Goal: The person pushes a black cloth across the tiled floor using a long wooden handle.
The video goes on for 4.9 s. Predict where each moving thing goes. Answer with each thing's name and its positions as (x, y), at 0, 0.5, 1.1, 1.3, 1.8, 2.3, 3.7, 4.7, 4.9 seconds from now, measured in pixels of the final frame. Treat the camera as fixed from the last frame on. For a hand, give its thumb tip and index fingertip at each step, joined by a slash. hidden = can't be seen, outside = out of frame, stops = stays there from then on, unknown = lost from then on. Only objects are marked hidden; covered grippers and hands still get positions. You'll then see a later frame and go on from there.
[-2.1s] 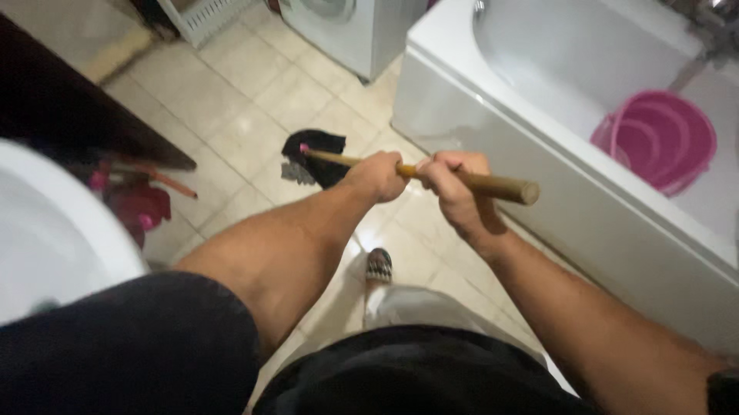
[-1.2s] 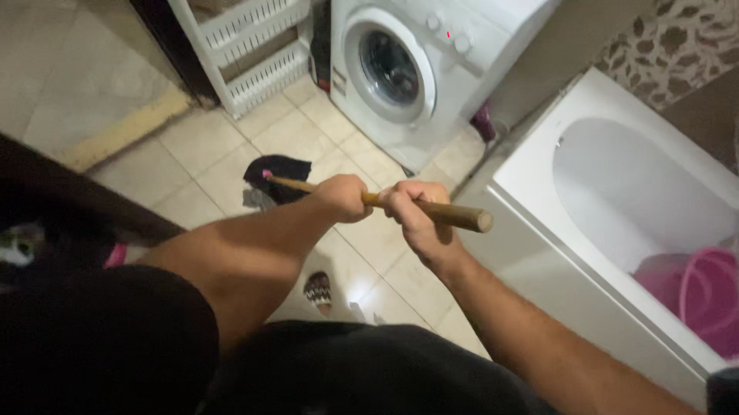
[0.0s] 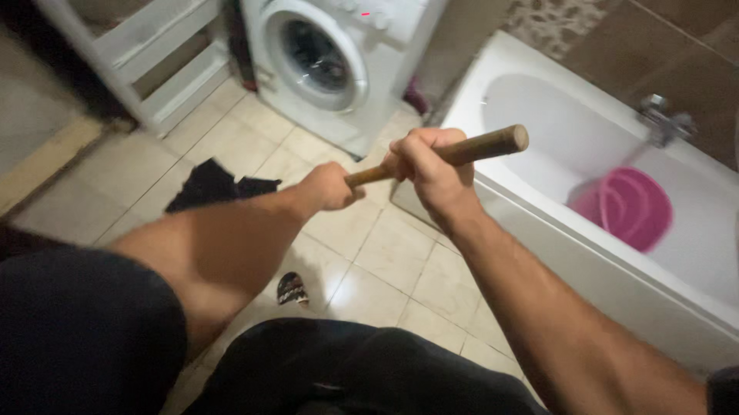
long wooden mop handle with pink tip: (364, 176) (432, 223) (373, 194) (332, 174) (319, 185) (450, 217) (311, 170) (389, 180) (438, 191)
black floor cloth: (217, 190) (314, 217) (297, 166) (260, 152) (225, 168) (330, 194) (227, 158) (269, 192) (325, 190)
left hand: (363, 195)/(347, 193) (420, 239)/(408, 239) (359, 204)/(360, 199) (320, 192)/(319, 186) (307, 202)/(306, 197) (428, 232)/(422, 223) (301, 188)/(300, 181) (378, 192)/(371, 197) (424, 204)/(415, 204)
right hand: (400, 143)/(402, 169) (480, 184)/(472, 225) (389, 183)/(391, 221) (345, 159)/(348, 190) (339, 155)/(346, 190) (517, 184)/(507, 226) (324, 155)/(331, 180) (424, 147)/(423, 180) (482, 158)/(474, 190)

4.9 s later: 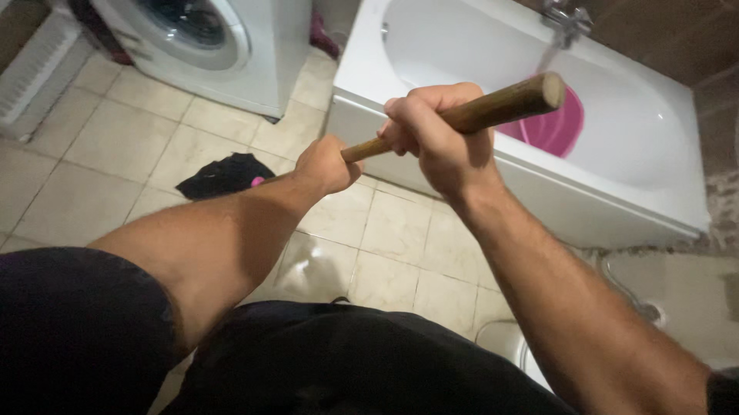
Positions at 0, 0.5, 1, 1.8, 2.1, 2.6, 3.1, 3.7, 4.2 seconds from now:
long wooden mop handle with pink tip: (364, 150) (335, 176) (205, 159) (293, 181) (386, 202) (474, 231) (364, 179) (312, 165) (422, 219)
black floor cloth: (225, 178) (236, 170) (132, 135) (135, 192) (258, 214) (358, 207) (289, 150) (199, 150) (288, 216)
left hand: (357, 166)/(348, 167) (333, 187)/(326, 185) (228, 167)/(220, 166) (290, 198)/(284, 195) (378, 213)/(364, 200) (446, 241)/(434, 228) (356, 194)/(356, 184) (292, 182)/(289, 174) (395, 231)/(385, 216)
right hand: (398, 102)/(396, 145) (352, 160)/(359, 198) (183, 170)/(236, 187) (310, 153)/(328, 193) (430, 179)/(431, 220) (549, 215)/(539, 256) (381, 168)/(381, 202) (340, 141)/(346, 176) (483, 203)/(483, 240)

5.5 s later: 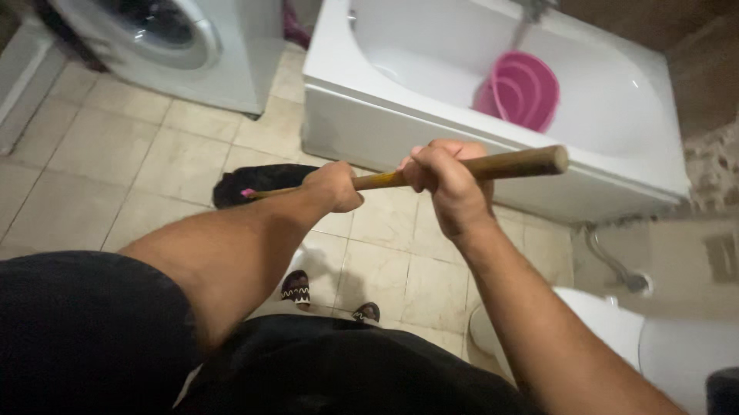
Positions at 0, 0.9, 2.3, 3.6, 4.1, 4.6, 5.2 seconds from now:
long wooden mop handle with pink tip: (379, 181) (341, 200) (436, 231) (505, 206) (611, 208) (445, 220) (336, 247)
black floor cloth: (260, 184) (178, 228) (314, 220) (359, 248) (473, 220) (326, 256) (194, 299)
left hand: (357, 202)/(351, 192) (326, 217)/(319, 214) (403, 244)/(395, 233) (471, 215)/(462, 217) (563, 226)/(538, 208) (418, 238)/(404, 230) (322, 269)/(309, 261)
right hand: (421, 151)/(428, 183) (376, 169)/(373, 198) (499, 210)/(510, 247) (586, 167)/(589, 202) outside (507, 175)/(519, 208) (365, 197)/(383, 223)

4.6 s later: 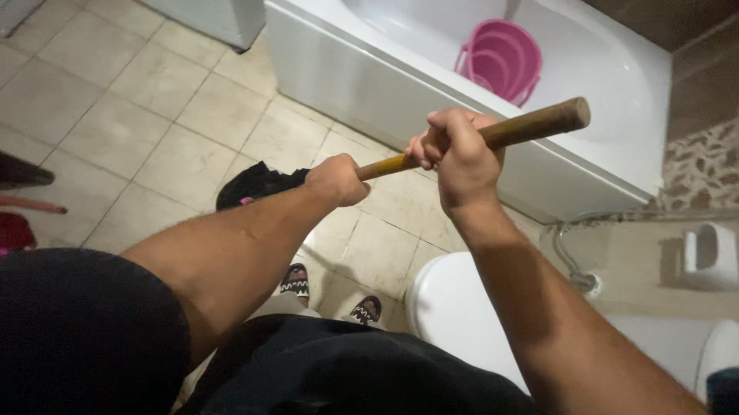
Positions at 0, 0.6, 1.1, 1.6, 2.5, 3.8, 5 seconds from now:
long wooden mop handle with pink tip: (387, 167) (275, 184) (397, 178) (622, 192) (363, 190) (507, 223) (380, 210)
black floor cloth: (257, 187) (112, 215) (219, 203) (486, 182) (240, 193) (330, 222) (298, 168)
left hand: (366, 189)/(354, 181) (265, 211)/(255, 203) (372, 197)/(364, 198) (569, 207)/(561, 199) (342, 204)/(339, 194) (462, 233)/(453, 225) (356, 215)/(355, 207)
right hand: (440, 113)/(446, 148) (299, 126)/(313, 153) (456, 128)/(466, 164) outside (404, 156)/(410, 194) (609, 198)/(612, 245) (409, 213)/(410, 243)

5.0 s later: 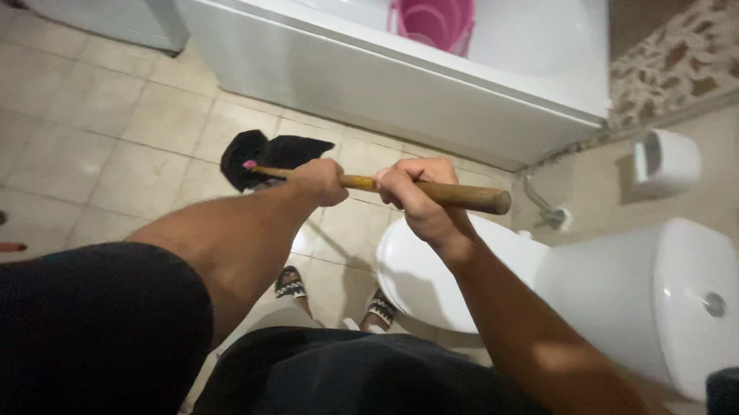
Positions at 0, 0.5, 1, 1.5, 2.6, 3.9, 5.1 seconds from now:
long wooden mop handle with pink tip: (361, 182) (237, 223) (346, 186) (560, 177) (196, 227) (414, 180) (366, 217)
black floor cloth: (270, 157) (92, 248) (186, 243) (428, 193) (73, 263) (279, 248) (216, 316)
left hand: (341, 195)/(338, 188) (233, 247)/(227, 239) (329, 207)/(318, 206) (509, 194)/(496, 183) (197, 245)/(197, 236) (396, 201)/(379, 199) (353, 232)/(343, 233)
right hand: (386, 176)/(394, 205) (239, 191)/(256, 218) (374, 142)/(386, 176) (667, 137)/(670, 185) (180, 209)/(202, 235) (462, 119)/(482, 152) (401, 159)/(425, 197)

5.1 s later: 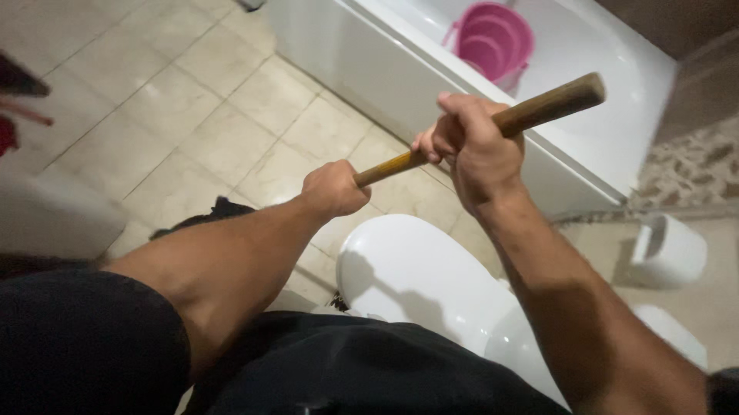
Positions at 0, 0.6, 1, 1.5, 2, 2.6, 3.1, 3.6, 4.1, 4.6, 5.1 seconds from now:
long wooden mop handle with pink tip: (387, 168) (435, 161) (360, 136) (251, 95) (132, 51) outside outside outside outside (264, 28) outside
black floor cloth: (208, 217) (320, 152) (255, 124) (130, 78) (9, 53) outside outside outside outside (171, 1) outside
left hand: (365, 193)/(354, 193) (406, 176)/(404, 167) (349, 159)/(345, 149) (256, 120)/(255, 109) (169, 88)/(156, 76) (95, 26)/(79, 18) (121, 15)/(99, 6) (86, 16)/(76, 11) (158, 36)/(155, 39) (285, 66)/(278, 65) (274, 33)/(272, 31)
right hand: (448, 94)/(463, 139) (494, 126)/(487, 175) (380, 97)/(383, 145) (233, 60)/(244, 101) (87, 17)/(123, 51) outside outside outside outside outside/(256, 3) outside

